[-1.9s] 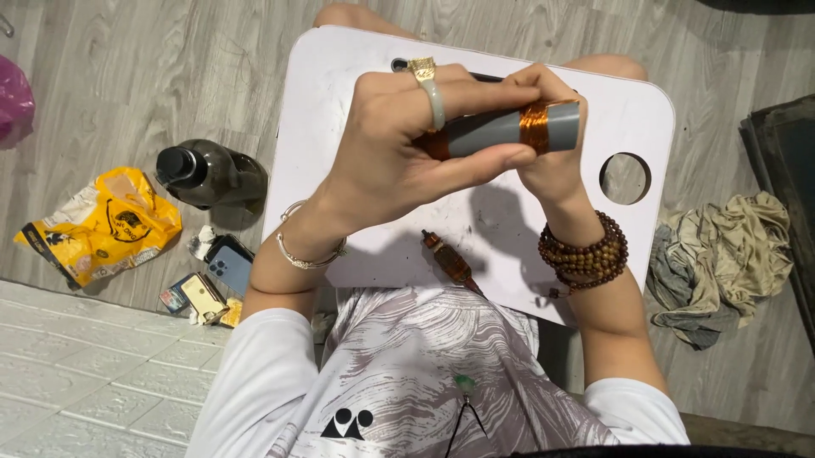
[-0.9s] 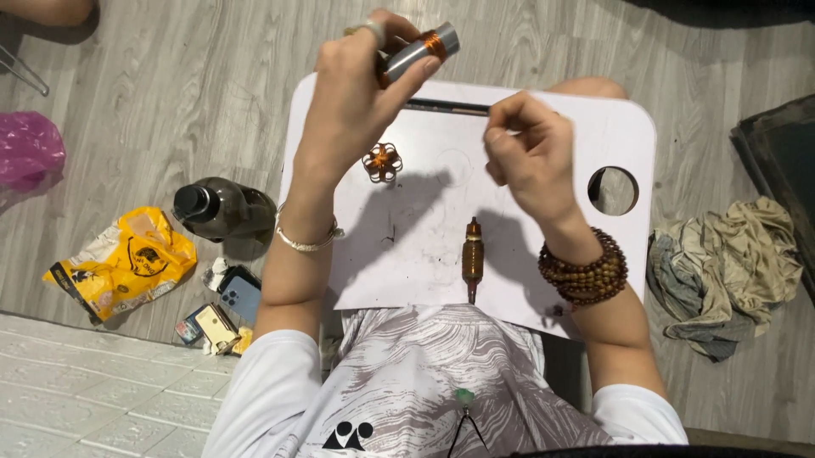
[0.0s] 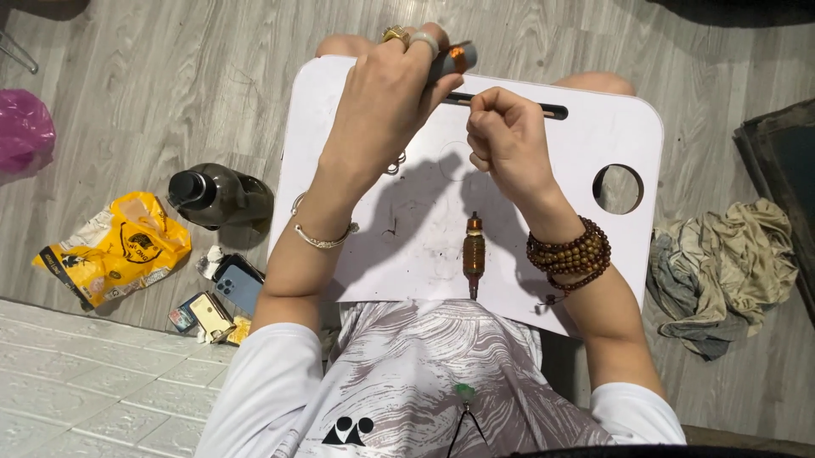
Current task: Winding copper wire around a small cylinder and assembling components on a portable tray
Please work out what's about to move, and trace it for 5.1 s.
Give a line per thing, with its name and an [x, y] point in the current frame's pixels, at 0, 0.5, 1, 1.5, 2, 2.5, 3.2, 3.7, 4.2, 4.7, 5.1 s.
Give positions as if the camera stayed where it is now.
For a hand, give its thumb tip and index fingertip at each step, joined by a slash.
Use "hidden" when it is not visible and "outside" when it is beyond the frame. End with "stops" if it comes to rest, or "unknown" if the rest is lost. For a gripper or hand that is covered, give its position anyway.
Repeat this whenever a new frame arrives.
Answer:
gray tube wound with copper wire: [446, 62] [480, 83] [465, 115] [485, 110] [455, 129] [487, 94] [441, 88] [480, 139] [456, 108] [494, 126] [445, 161]
brown motor armature with shaft: [474, 254] [445, 249] [414, 215] [393, 204] stops
left hand: [451, 77]/[433, 45] [498, 101]/[489, 63] [481, 124]/[454, 115] [499, 125]/[496, 95] [455, 144]/[452, 125] [505, 111]/[500, 78] [453, 97]/[429, 72] [493, 152]/[495, 126] [470, 128]/[449, 112] [503, 136]/[505, 107] [452, 165]/[438, 157]
right hand: [474, 118]/[475, 122] [486, 106]/[490, 117] [513, 95]/[519, 95] [498, 107]/[499, 115] [476, 139]/[482, 143] [512, 122]/[491, 116] [485, 134]/[486, 131] [493, 129]/[488, 126] [477, 149]/[479, 142] [526, 155]/[491, 119] [466, 140]/[467, 138]

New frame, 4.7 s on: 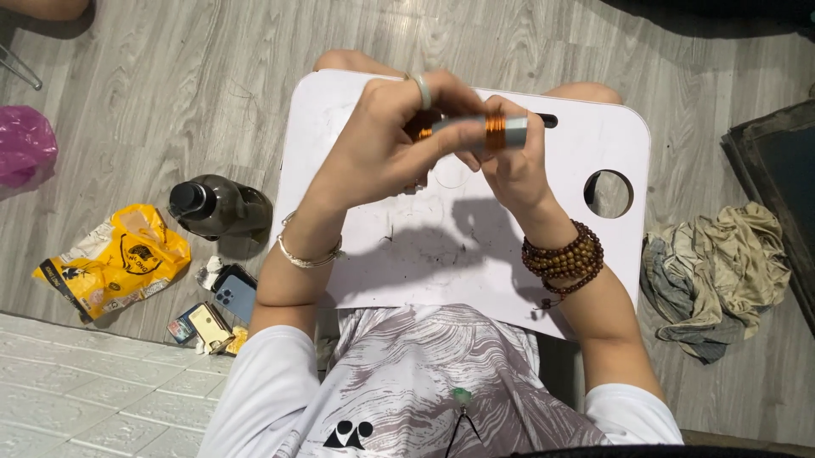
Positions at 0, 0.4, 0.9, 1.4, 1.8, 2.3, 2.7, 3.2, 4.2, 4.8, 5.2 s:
gray tube wound with copper wire: [474, 130] [432, 167] [425, 156] [431, 167] [423, 172] [413, 209] [417, 215] [421, 185] [412, 34] [433, 129] [430, 178]
thin copper wire strand: hidden hidden hidden [444, 147] [472, 122] [457, 163] [442, 205] [450, 170] [465, 102] [473, 128] [477, 142]
left hand: [482, 139]/[484, 112] [439, 171]/[426, 164] [425, 164]/[400, 164] [428, 170]/[402, 174] [421, 184]/[402, 177] [417, 224]/[405, 207] [421, 231]/[404, 211] [419, 198]/[405, 189] [430, 49]/[406, 5] [433, 131]/[447, 102] [442, 195]/[424, 179]
right hand: [506, 158]/[474, 127] [452, 148]/[453, 146] [449, 151]/[453, 149] [460, 133]/[461, 135] [496, 111]/[496, 106] [534, 116]/[538, 76] [451, 207]/[452, 202] [464, 178]/[470, 170] [491, 161]/[493, 154] [485, 152]/[485, 141] [502, 114]/[505, 110]

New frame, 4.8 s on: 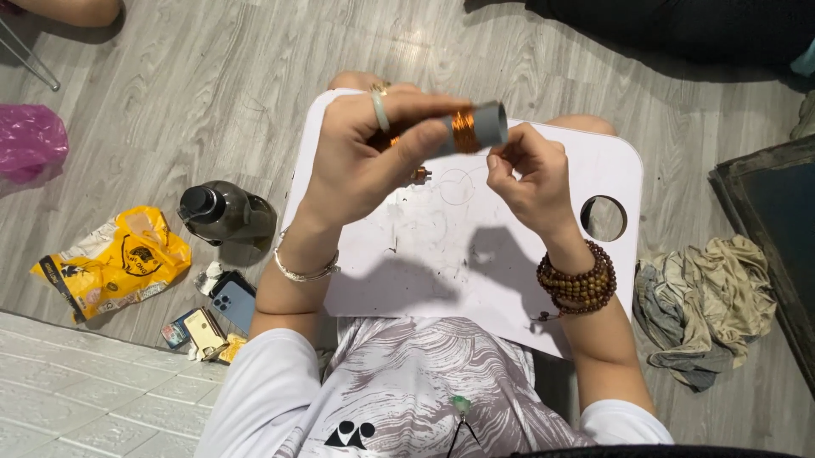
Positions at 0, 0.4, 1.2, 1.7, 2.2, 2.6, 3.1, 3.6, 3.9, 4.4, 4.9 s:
gray tube wound with copper wire: [448, 134] [438, 187] [407, 66] [332, 64] [279, 89] [218, 96] [338, 138] [260, 157] [384, 168] [445, 159] [454, 181]
brown motor armature with shaft: [415, 174] [415, 174] [415, 174] [415, 174] [408, 147] [414, 147] [440, 164] [464, 187] [465, 190] [471, 174] [475, 161]
thin copper wire strand: [479, 143] [483, 157] [446, 138] [423, 125] [359, 126] [345, 152] [359, 175] [372, 195] hidden hidden hidden
left hand: [448, 135]/[461, 111] [449, 203]/[433, 187] [423, 74]/[403, 32] [323, 77]/[313, 31] [228, 100]/[246, 43] [149, 116]/[207, 55] [329, 162]/[348, 122] [235, 169]/[256, 125] [417, 201]/[412, 143] [474, 190]/[469, 132] [457, 192]/[443, 162]
right hand: [491, 165]/[491, 154] [507, 131]/[510, 127] [469, 154]/[474, 148] [459, 160]/[462, 154] [462, 159]/[464, 156] [450, 180]/[450, 176] [487, 205]/[486, 201] [492, 202]/[491, 197] [506, 197]/[517, 171] [492, 204]/[480, 205] [502, 150]/[498, 159]

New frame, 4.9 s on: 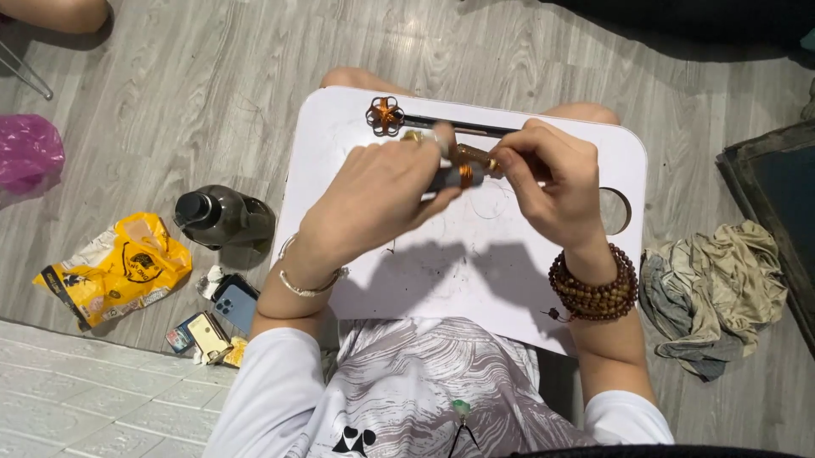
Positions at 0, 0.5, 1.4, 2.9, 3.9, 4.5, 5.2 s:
gray tube wound with copper wire: [450, 178] [440, 189] [448, 141] [475, 135] [469, 134] [417, 139] [310, 220]
brown motor armature with shaft: [470, 158] [467, 154] hidden hidden hidden [470, 160] [476, 192]
left hand: [453, 189]/[438, 159] [450, 205]/[428, 184] [466, 166]/[455, 119] [502, 154]/[514, 99] [494, 144]/[505, 109] [449, 164]/[453, 107] [320, 271]/[354, 182]
right hand: [497, 146]/[494, 155] [482, 152]/[481, 153] [483, 173]/[472, 173] [501, 149]/[492, 137] [495, 144]/[489, 147] [479, 134]/[477, 133] [458, 139]/[455, 142]

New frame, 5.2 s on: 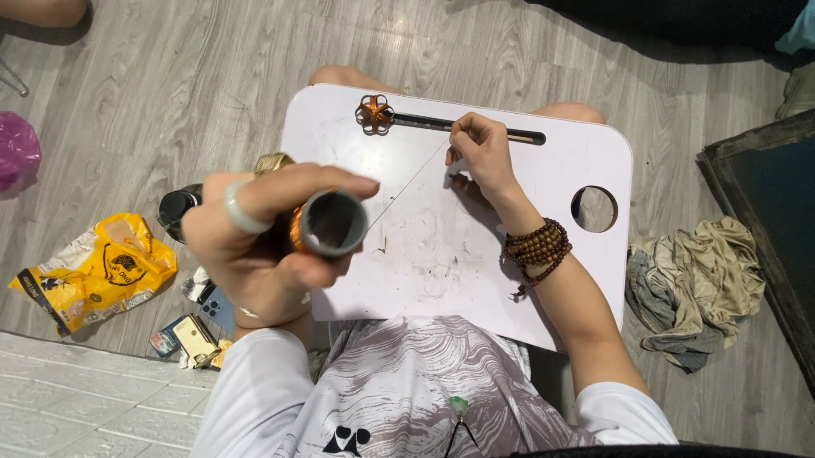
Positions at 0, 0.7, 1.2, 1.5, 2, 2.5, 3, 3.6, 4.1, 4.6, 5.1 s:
gray tube wound with copper wire: [318, 225] [240, 224] [442, 170] [457, 195] [477, 141] [462, 198] [461, 194] [462, 195] [466, 113] [471, 115] [463, 115]
brown motor armature with shaft: [471, 191] [428, 215] hidden hidden hidden hidden hidden [451, 173] [443, 173] [432, 175] [460, 154]
thin copper wire strand: [407, 186] hidden hidden hidden hidden [488, 170] hidden hidden hidden hidden hidden
left hand: [333, 279]/[359, 185] [247, 261]/[279, 183] [477, 196]/[481, 138] [485, 224]/[503, 170] [487, 157]/[468, 120] [459, 211]/[461, 183] [457, 209]/[457, 185] [463, 210]/[462, 186] [456, 127]/[454, 83] [469, 116]/[485, 89] [473, 133]/[477, 102]
right hand: [453, 138]/[450, 140] [466, 153]/[468, 160] [533, 137]/[528, 101] [489, 186]/[477, 180] [515, 157]/[510, 155] [515, 156]/[506, 161] [501, 154]/[496, 165] [486, 163]/[482, 165] [476, 139]/[466, 145] [479, 149]/[465, 137] [482, 146]/[474, 128]

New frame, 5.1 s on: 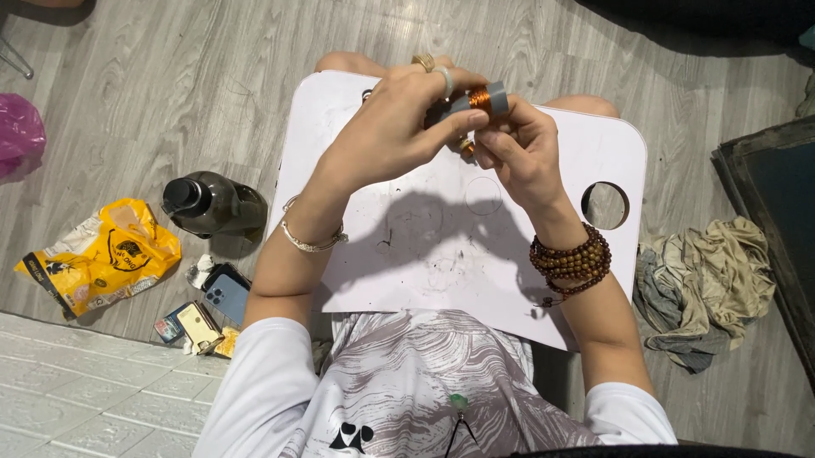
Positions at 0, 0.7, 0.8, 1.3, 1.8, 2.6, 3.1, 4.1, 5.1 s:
gray tube wound with copper wire: [467, 103] [487, 94] [497, 99] [503, 104] [495, 128] [457, 214] [350, 212] [461, 196] [461, 125]
brown motor armature with shaft: [463, 144] hidden hidden hidden [430, 101] [483, 169] [505, 197] [508, 245] [508, 245]
left hand: [477, 122]/[483, 89] [494, 110]/[493, 67] [502, 110]/[503, 61] [509, 123]/[517, 63] [505, 151]/[521, 86] [473, 254]/[494, 170] [395, 243]/[373, 160] [475, 212]/[504, 167] [465, 138]/[453, 110]
right hand: [486, 136]/[479, 117] [501, 122]/[503, 116] [505, 124]/[498, 105] [513, 122]/[492, 115] [498, 141]/[473, 107] [461, 135]/[459, 133] [461, 139]/[463, 142] [489, 159]/[479, 161] [498, 146]/[487, 146]

